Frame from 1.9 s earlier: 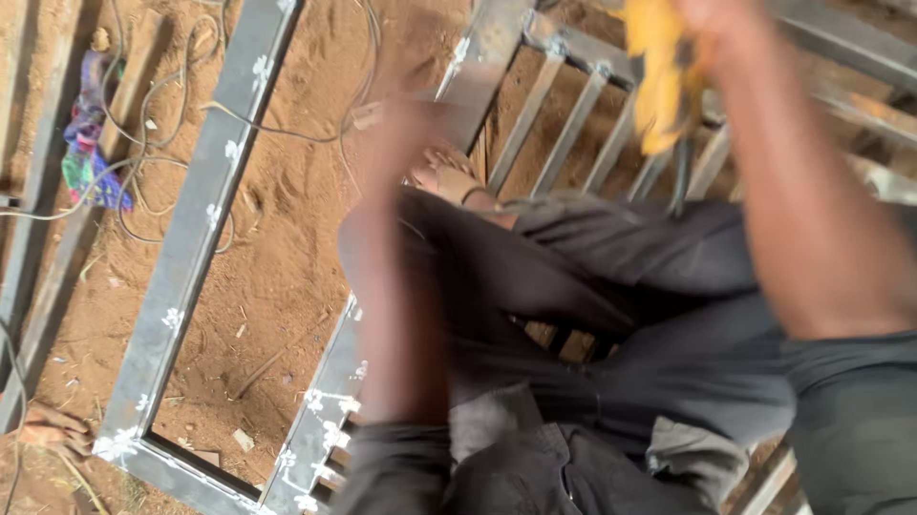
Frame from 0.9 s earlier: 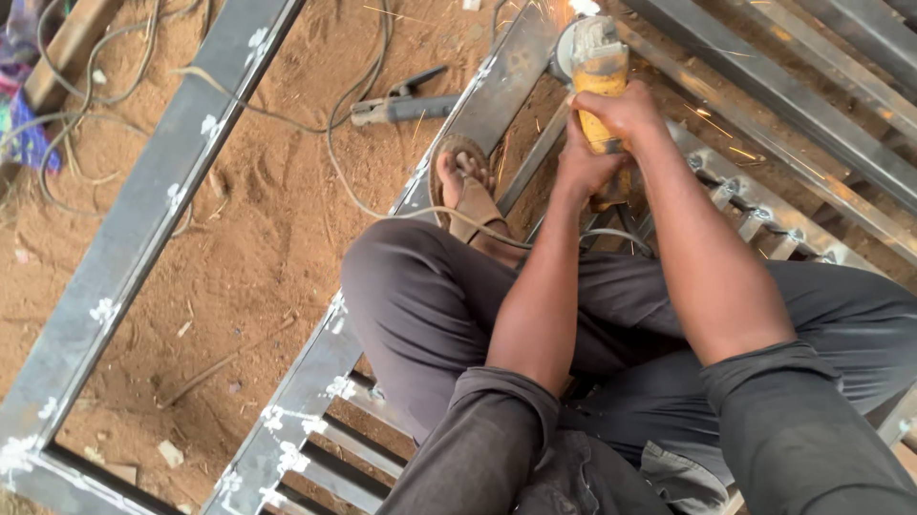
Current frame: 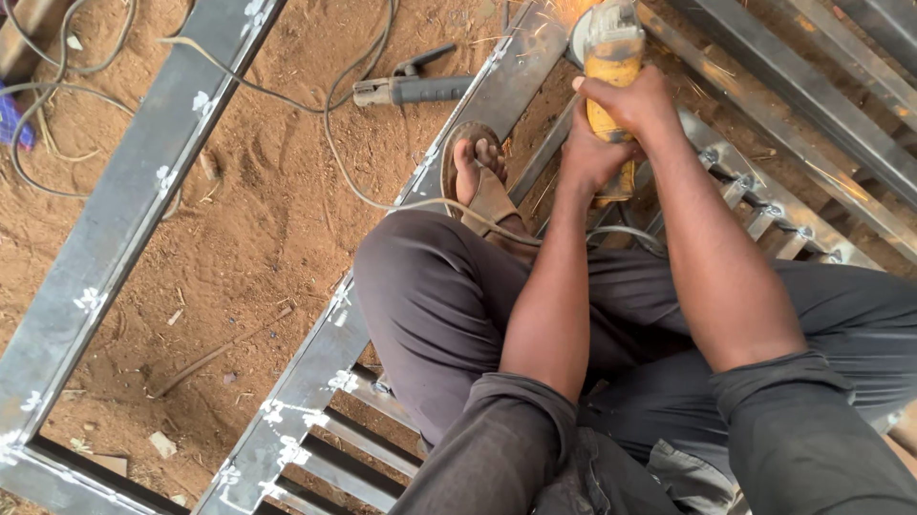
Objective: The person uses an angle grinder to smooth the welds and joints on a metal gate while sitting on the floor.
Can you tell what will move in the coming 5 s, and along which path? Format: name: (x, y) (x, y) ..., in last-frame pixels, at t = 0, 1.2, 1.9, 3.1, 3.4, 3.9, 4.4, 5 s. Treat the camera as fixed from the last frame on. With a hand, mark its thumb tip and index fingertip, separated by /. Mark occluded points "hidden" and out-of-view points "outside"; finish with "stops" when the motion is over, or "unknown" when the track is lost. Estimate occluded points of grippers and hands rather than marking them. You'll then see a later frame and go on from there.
yellow angle grinder: (612, 83) (620, 86) (627, 81) (628, 73) (630, 76) (631, 71) (634, 74) (612, 87)
left hand: (645, 152)/(595, 95) (646, 154)/(594, 93) (651, 153)/(608, 96) (659, 140)/(604, 84) (666, 139)/(605, 85) (661, 131)/(606, 72) (664, 138)/(616, 82) (652, 148)/(593, 97)
right hand: (584, 86)/(604, 81) (592, 80)/(606, 77) (598, 75)/(617, 68) (600, 69)/(622, 57) (604, 76)/(625, 66) (603, 61)/(621, 52) (606, 65)/(629, 53) (588, 87)/(604, 79)

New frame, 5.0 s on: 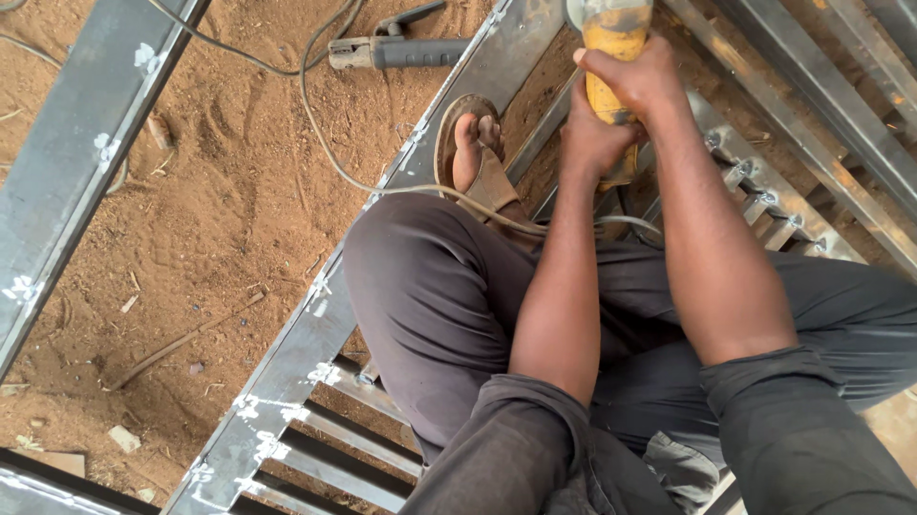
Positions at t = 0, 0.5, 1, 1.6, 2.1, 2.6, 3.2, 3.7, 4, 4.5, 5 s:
yellow angle grinder: (613, 60) (617, 68) (635, 89) (634, 91) (644, 95) (639, 92) (627, 89) (619, 92) (619, 90) (627, 90) (627, 84)
left hand: (651, 130)/(591, 70) (648, 137)/(599, 84) (670, 149)/(612, 103) (665, 150)/(605, 97) (674, 146)/(616, 99) (663, 148)/(613, 99) (660, 146)/(610, 100) (655, 149)/(605, 111) (650, 146)/(607, 107) (655, 150)/(615, 104) (657, 146)/(614, 103)
right hand: (588, 59)/(603, 50) (595, 68)/(623, 53) (605, 92)/(628, 72) (603, 97)/(636, 67) (607, 99)/(651, 72) (607, 96)/(651, 68) (599, 97)/(650, 51) (587, 100)/(637, 61) (591, 94)/(646, 57) (596, 96)/(655, 71) (597, 91)/(656, 50)

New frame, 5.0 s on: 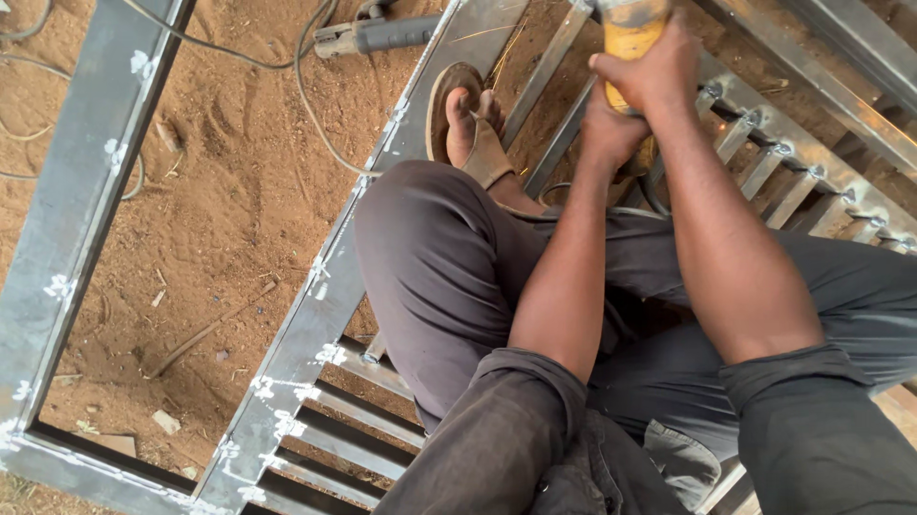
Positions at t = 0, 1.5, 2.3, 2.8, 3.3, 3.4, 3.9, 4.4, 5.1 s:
right hand: (599, 61)/(662, 10) (601, 60)/(655, 18) (608, 64)/(671, 8) (599, 69)/(652, 28) (607, 66)/(662, 29) (609, 70)/(662, 20) (612, 63)/(669, 20) (616, 65)/(686, 15) (612, 67)/(672, 22)

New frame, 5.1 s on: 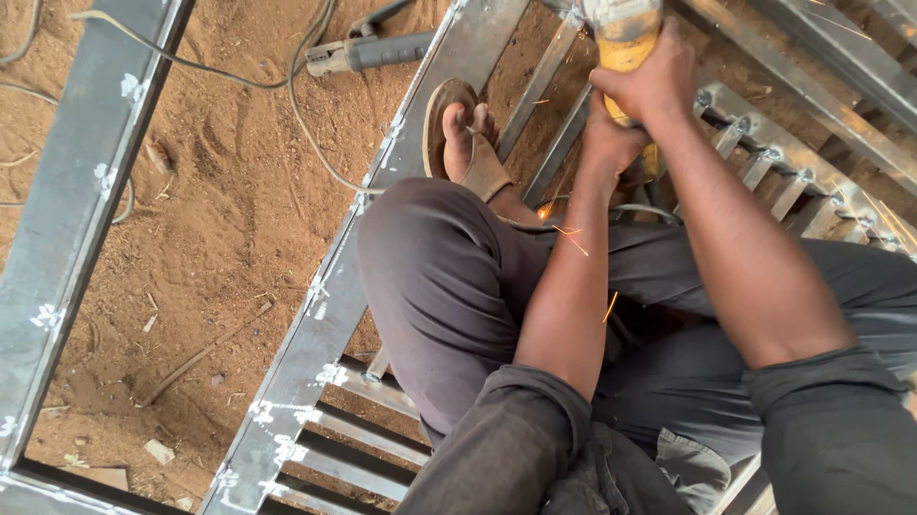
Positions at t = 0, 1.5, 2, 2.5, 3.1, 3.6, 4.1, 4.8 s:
yellow angle grinder: (626, 60) (694, 60) (663, 85) (657, 98) (654, 93) (653, 93) (659, 86) (656, 84)
left hand: (661, 127)/(615, 78) (695, 127)/(652, 62) (674, 150)/(628, 96) (668, 165)/(629, 125) (670, 157)/(635, 122) (667, 154)/(633, 122) (669, 153)/(628, 110) (664, 152)/(626, 110)
right hand: (600, 72)/(657, 27) (663, 60)/(682, 45) (635, 88)/(647, 87) (629, 104)/(653, 92) (625, 95)/(653, 86) (624, 96)/(653, 86) (630, 87)/(650, 81) (628, 82)/(646, 74)

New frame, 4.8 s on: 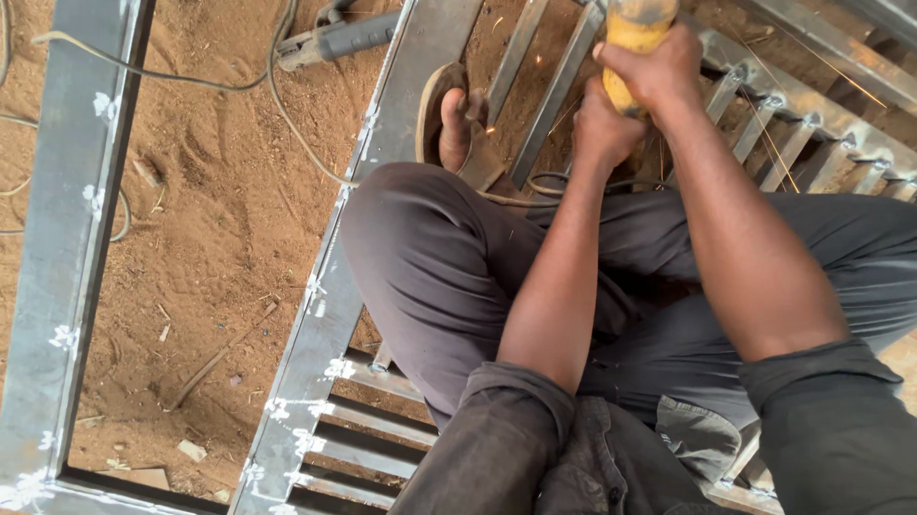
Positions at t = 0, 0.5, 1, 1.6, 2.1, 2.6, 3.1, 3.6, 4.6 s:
left hand: (651, 120)/(606, 78) (657, 122)/(605, 90) (655, 120)/(605, 88) (651, 122)/(604, 92) (652, 126)/(610, 96) (645, 126)/(608, 97) (648, 127)/(611, 93) (653, 119)/(615, 84) (656, 122)/(614, 85)
right hand: (602, 49)/(622, 35) (596, 61)/(620, 41) (599, 59)/(620, 43) (598, 62)/(620, 41) (607, 58)/(630, 45) (604, 62)/(626, 48) (603, 67)/(632, 49) (603, 66)/(626, 43) (594, 72)/(623, 39)

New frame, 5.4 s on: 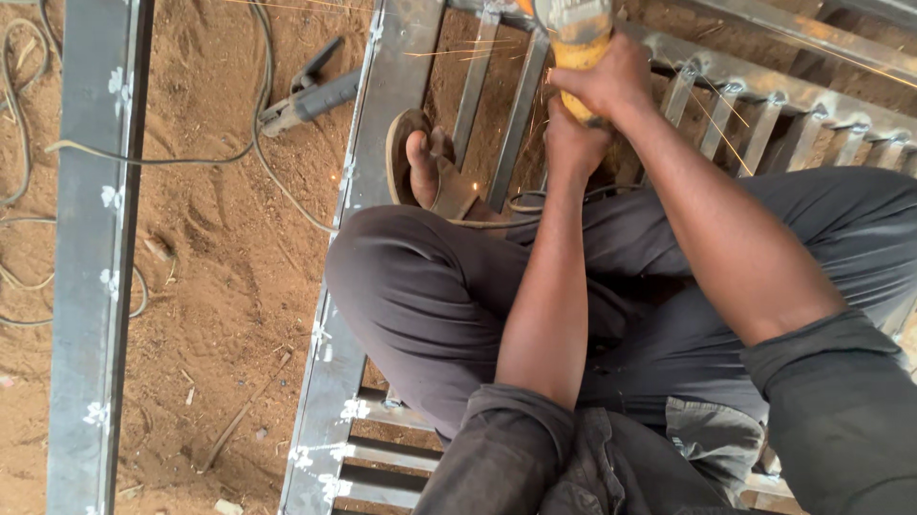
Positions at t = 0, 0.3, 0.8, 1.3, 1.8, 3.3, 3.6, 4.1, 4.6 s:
yellow angle grinder: (580, 56) (581, 56) (577, 56) (574, 55) (571, 56) (675, 84) (676, 87) (646, 93) (627, 112)
left hand: (619, 125)/(571, 91) (617, 125)/(570, 96) (620, 121)/(571, 90) (622, 119)/(565, 90) (621, 120)/(562, 86) (676, 155)/(634, 122) (695, 150)/(641, 108) (667, 171)/(618, 123) (641, 176)/(600, 137)
right hand: (556, 75)/(586, 40) (557, 74)/(589, 41) (552, 72)/(587, 38) (551, 77)/(582, 38) (548, 78)/(585, 35) (644, 89)/(663, 79) (645, 99)/(663, 86) (613, 116)/(642, 98) (599, 127)/(633, 106)

